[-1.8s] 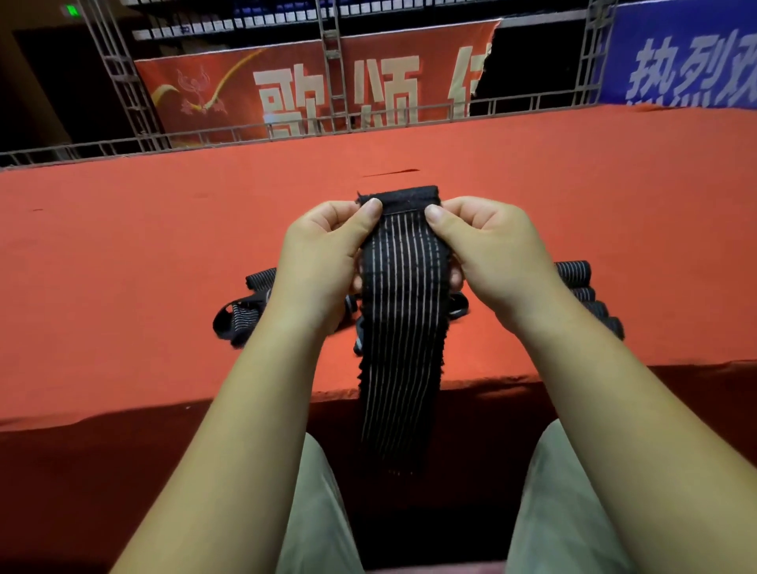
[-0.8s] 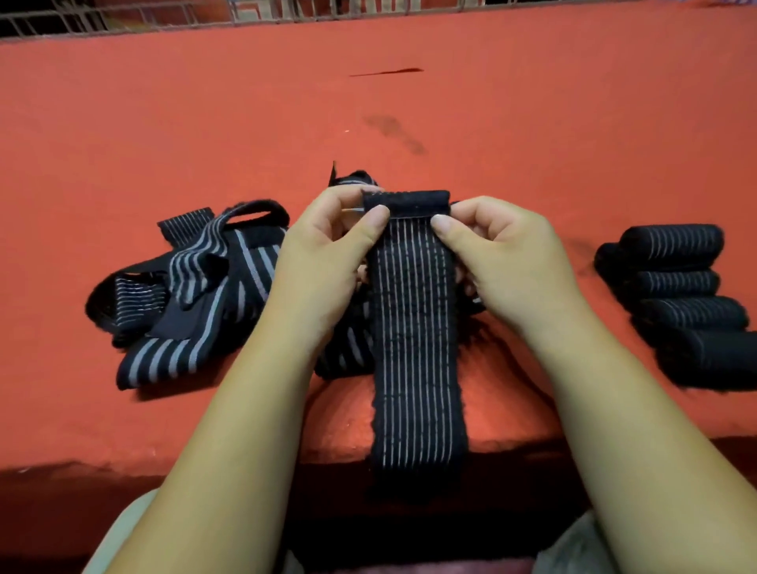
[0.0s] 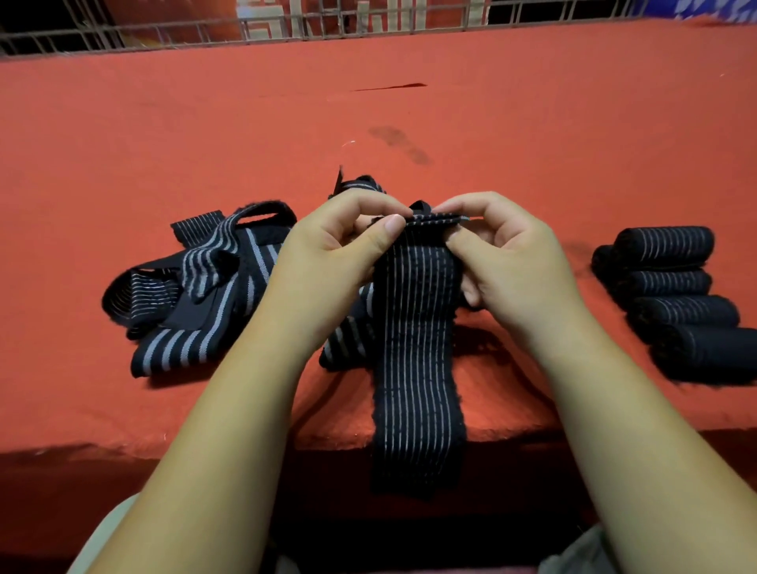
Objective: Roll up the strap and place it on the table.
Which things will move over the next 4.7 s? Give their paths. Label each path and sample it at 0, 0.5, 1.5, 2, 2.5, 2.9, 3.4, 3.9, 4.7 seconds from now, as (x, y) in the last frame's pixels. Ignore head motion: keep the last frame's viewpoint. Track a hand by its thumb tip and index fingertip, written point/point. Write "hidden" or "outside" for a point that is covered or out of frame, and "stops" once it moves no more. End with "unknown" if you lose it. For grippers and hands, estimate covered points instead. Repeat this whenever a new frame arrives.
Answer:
left hand: (394, 224)/(406, 222) (401, 246)/(402, 215) (399, 252)/(402, 223) (396, 255)/(402, 228) (396, 235)/(400, 239) (398, 248)/(395, 232) (398, 251)/(399, 230) (395, 246)/(398, 228) (398, 249)/(396, 221)
right hand: (451, 233)/(440, 220) (451, 240)/(445, 227) (455, 237)/(446, 223) (450, 243)/(445, 227) (444, 261)/(441, 240) (443, 252)/(439, 236) (448, 243)/(443, 236) (449, 236)/(439, 237) (456, 235)/(447, 225)

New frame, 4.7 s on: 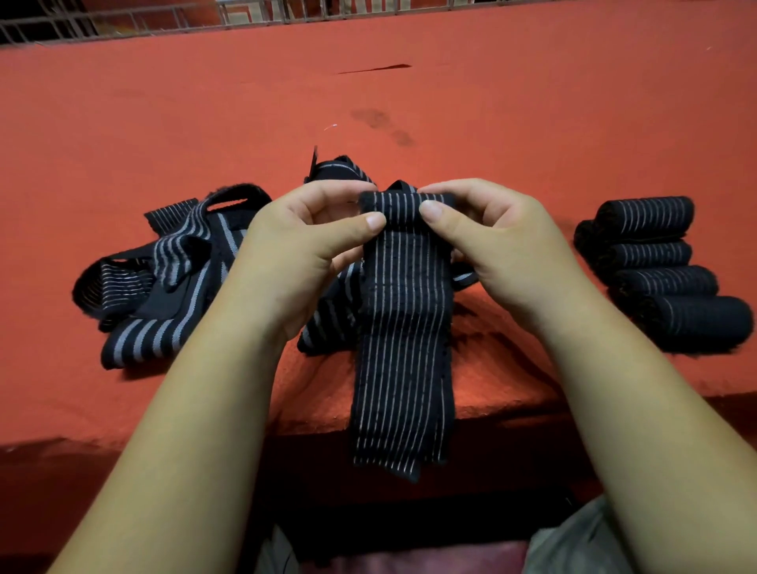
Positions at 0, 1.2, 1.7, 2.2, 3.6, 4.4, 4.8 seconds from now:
black pinstriped elastic strap: (405, 310) (413, 297) (420, 311) (414, 301) (413, 297) stops
left hand: (373, 226)/(370, 198) (388, 296)/(368, 312) (386, 368)/(365, 384) (392, 336)/(362, 349) (385, 193)/(389, 182) (390, 198)/(394, 181) (382, 209)/(387, 189)
right hand: (432, 210)/(422, 201) (462, 192)/(445, 190) (461, 201)/(446, 197) (457, 192)/(440, 185) (456, 199)/(450, 176) (466, 193)/(457, 166) (452, 209)/(444, 176)

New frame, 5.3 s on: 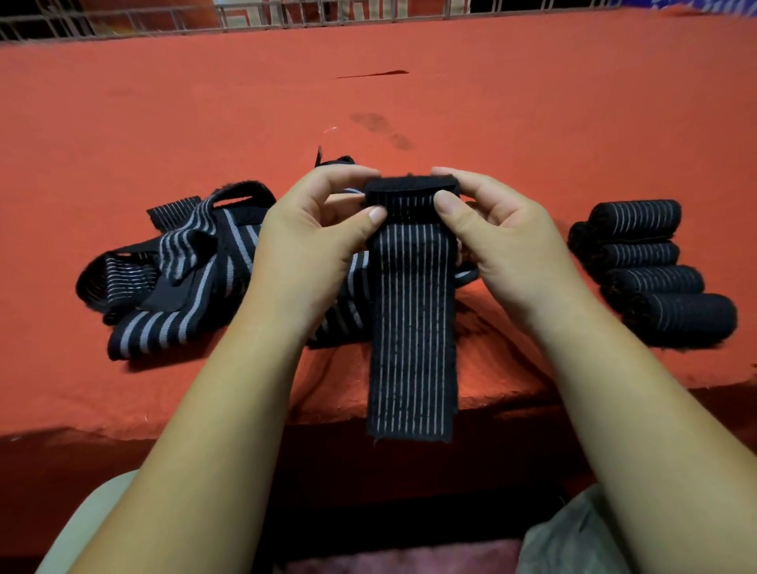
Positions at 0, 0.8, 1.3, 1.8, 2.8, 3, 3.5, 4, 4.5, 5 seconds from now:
black pinstriped elastic strap: (413, 284) (417, 275) (403, 272) (416, 254) (412, 232) (412, 232) (410, 230) (412, 227) (411, 221) (412, 209)
left hand: (377, 218)/(377, 184) (384, 222)/(395, 195) (382, 190)/(380, 190) (389, 201)/(395, 179) (384, 193)/(384, 179) (385, 176)/(391, 191) (386, 193)/(391, 189) (386, 201)/(382, 183) (384, 196)/(377, 186) (383, 211)/(374, 186)
right hand: (443, 201)/(435, 173) (452, 216)/(445, 185) (432, 215)/(428, 179) (453, 203)/(437, 188) (446, 209)/(448, 172) (443, 216)/(447, 177) (451, 197)/(437, 180) (450, 209)/(444, 182) (445, 224)/(447, 178) (451, 211)/(441, 185)

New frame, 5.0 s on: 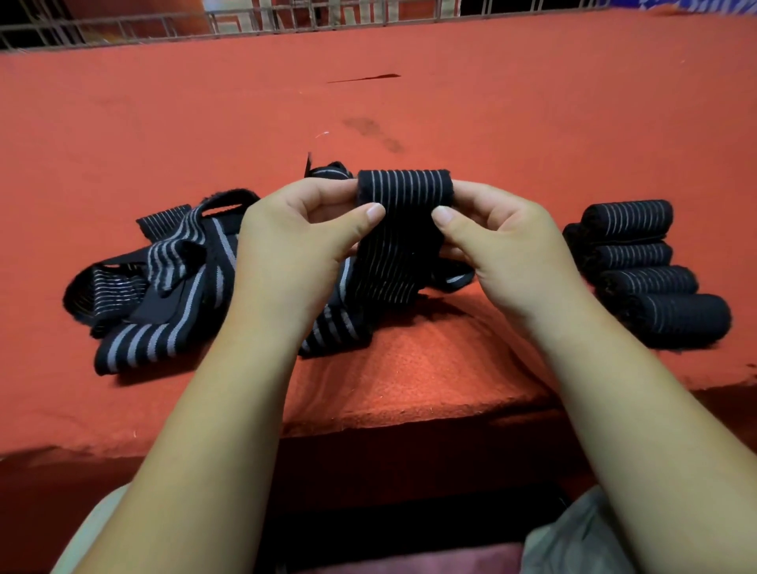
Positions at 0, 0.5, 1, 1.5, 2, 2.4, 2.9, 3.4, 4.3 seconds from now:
black pinstriped elastic strap: (402, 215) (398, 225) (410, 224) (408, 223) (408, 220) (411, 221) (409, 233) (412, 235) (401, 231)
left hand: (373, 218)/(364, 193) (371, 217)/(361, 191) (376, 208)/(362, 187) (371, 212)/(374, 194) (385, 221)/(389, 182) (379, 213)/(397, 194) (374, 220)/(385, 219) (392, 225)/(387, 212) (379, 222)/(374, 205)
right hand: (442, 216)/(431, 190) (441, 227)/(426, 204) (448, 224)/(438, 203) (443, 234)/(442, 196) (444, 204)/(435, 192) (443, 214)/(434, 206) (425, 220)/(445, 223) (431, 217)/(454, 223) (432, 236)/(431, 203)

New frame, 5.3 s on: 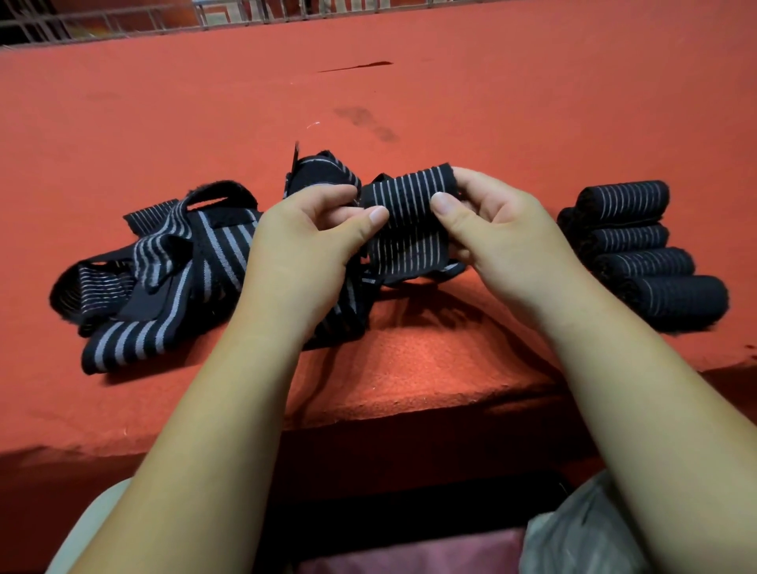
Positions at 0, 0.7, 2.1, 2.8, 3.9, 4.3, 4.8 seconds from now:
black pinstriped elastic strap: (409, 211) (408, 215) (427, 202) (503, 209) (596, 226) stops
left hand: (375, 212)/(359, 189) (373, 221)/(373, 211) (416, 207)/(405, 177) (507, 208)/(512, 192) (629, 229)/(617, 227) (626, 220)/(612, 234) (612, 221)/(597, 242)
right hand: (441, 205)/(421, 188) (442, 210)/(418, 193) (475, 199)/(468, 166) (569, 194)/(554, 162) (691, 207)/(666, 201) (689, 210)/(666, 214) (697, 215)/(685, 213)

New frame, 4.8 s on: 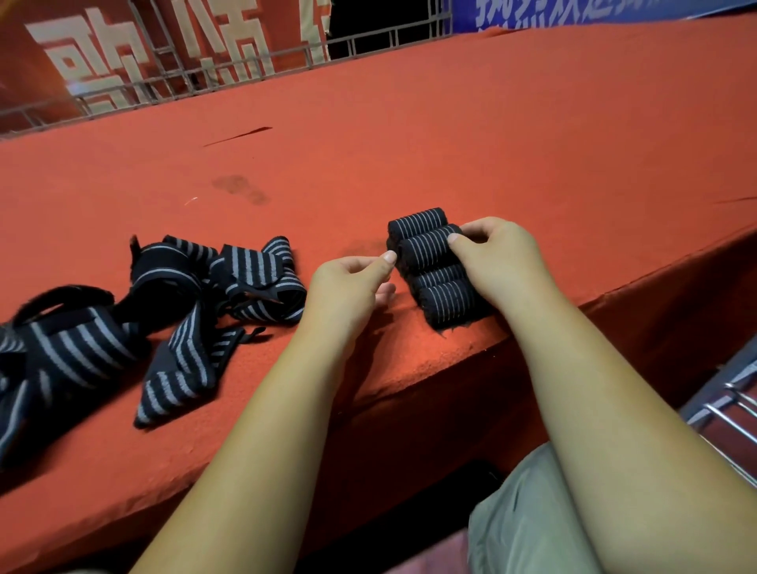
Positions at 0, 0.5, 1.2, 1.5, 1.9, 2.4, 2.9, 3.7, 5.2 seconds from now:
black pinstriped elastic strap: (429, 249) (452, 241) (452, 241) hidden hidden hidden hidden hidden hidden
black pinstriped elastic strap: outside outside outside outside outside outside outside (8, 443) (70, 464)
left hand: (391, 251)/(392, 268) (295, 292)/(304, 294) outside (5, 446)/outside outside/(7, 429) outside outside outside outside
right hand: (456, 232)/(456, 229) (347, 249)/(340, 243) (154, 315)/(140, 319) (82, 367)/(68, 376) (35, 390)/(15, 394) (23, 405)/outside outside outside (14, 381)/(56, 394)

